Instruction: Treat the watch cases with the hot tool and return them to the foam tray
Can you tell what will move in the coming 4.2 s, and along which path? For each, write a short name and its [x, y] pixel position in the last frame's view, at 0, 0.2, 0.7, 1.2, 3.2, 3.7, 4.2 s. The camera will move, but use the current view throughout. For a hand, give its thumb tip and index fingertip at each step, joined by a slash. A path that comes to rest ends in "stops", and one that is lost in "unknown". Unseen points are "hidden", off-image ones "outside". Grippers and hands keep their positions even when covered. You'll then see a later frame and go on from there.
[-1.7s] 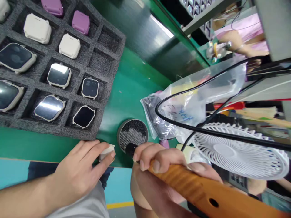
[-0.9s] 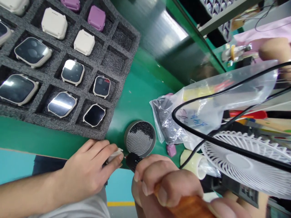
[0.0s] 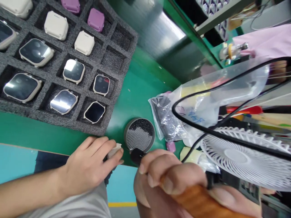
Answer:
orange electric hand tool: [191, 197] [205, 196] [194, 188] [177, 190] hidden [163, 184] hidden
left hand: [115, 158]/[122, 149] [112, 161]/[122, 153] [112, 162]/[122, 154] [119, 163]/[124, 154] [118, 156]/[118, 156] [119, 162]/[122, 154] [118, 162]/[124, 154]
right hand: [233, 216]/[221, 199] [195, 217]/[193, 186] [211, 198]/[203, 179] [194, 205]/[167, 198] unknown

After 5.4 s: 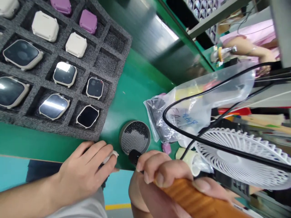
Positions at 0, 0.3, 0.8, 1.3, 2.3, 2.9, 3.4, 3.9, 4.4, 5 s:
orange electric hand tool: [189, 195] [181, 190] [166, 192] [161, 189] [190, 193] [183, 191] [167, 196] [162, 188] [162, 199] outside
white watch case: [110, 157] [111, 158] [113, 157] [113, 157] [113, 157] [113, 158] [113, 157] [113, 157] [113, 157] [109, 124]
left hand: [112, 164]/[115, 157] [106, 166]/[117, 159] [109, 165]/[119, 158] [111, 164]/[118, 158] [112, 168]/[115, 158] [111, 168]/[118, 159] [114, 168]/[120, 158] [111, 166]/[119, 158] [112, 167]/[118, 158] [112, 131]/[109, 118]
right hand: [204, 208]/[201, 186] [203, 201]/[194, 185] [197, 210]/[164, 211] [180, 214]/[151, 205] [205, 201]/[198, 182] [196, 202]/[193, 183] [199, 202]/[167, 201] [190, 191]/[154, 197] [184, 213]/[147, 197] outside/[203, 194]

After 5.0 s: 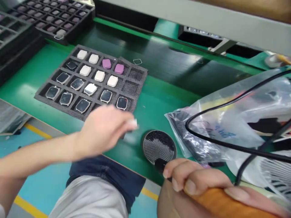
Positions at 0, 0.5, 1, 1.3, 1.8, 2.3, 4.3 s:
orange electric hand tool: [216, 201] [255, 217] hidden hidden hidden hidden hidden
white watch case: [132, 124] [130, 87] stops
white watch case: [113, 81] [114, 80] [116, 80] [120, 88] [134, 108] [134, 108] hidden
purple watch case: hidden [150, 73] [150, 73] [150, 73] [155, 74] [159, 61] outside
left hand: [134, 125]/[133, 119] [119, 81]/[115, 74] [118, 84]/[118, 70] [125, 92]/[125, 81] [154, 87]/[153, 84] [180, 56]/[175, 57] outside

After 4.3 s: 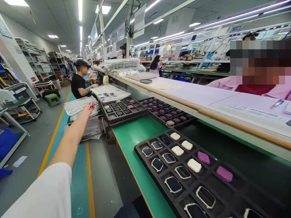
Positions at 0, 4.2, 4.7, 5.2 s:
black foam tray of purple cases: [165, 112] [134, 108] [133, 113] [149, 119]
left hand: [90, 98]/[92, 99] [121, 104]/[123, 105] [118, 110]/[117, 111] outside/[191, 217]

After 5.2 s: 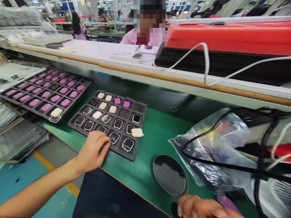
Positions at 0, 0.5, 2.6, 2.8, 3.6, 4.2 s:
orange electric hand tool: hidden outside hidden [190, 204] [183, 191] [203, 183]
white watch case: [137, 132] [137, 137] [151, 198] [151, 198] [150, 196] [151, 199]
left hand: [105, 143]/[107, 141] [144, 148]/[143, 142] [151, 199]/[155, 193] [151, 197]/[154, 192] [150, 196]/[154, 191] [149, 203]/[154, 195]

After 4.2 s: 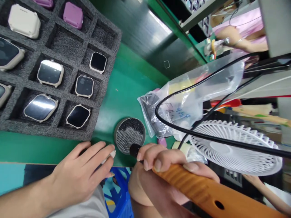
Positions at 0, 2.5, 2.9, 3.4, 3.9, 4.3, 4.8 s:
orange electric hand tool: [205, 191] [171, 200] [218, 201] [206, 191] [174, 199] [158, 191] [158, 201]
left hand: [107, 169]/[113, 158] [111, 165]/[114, 155] [107, 164]/[111, 156] [104, 162]/[113, 157] [108, 163]/[115, 156] stops

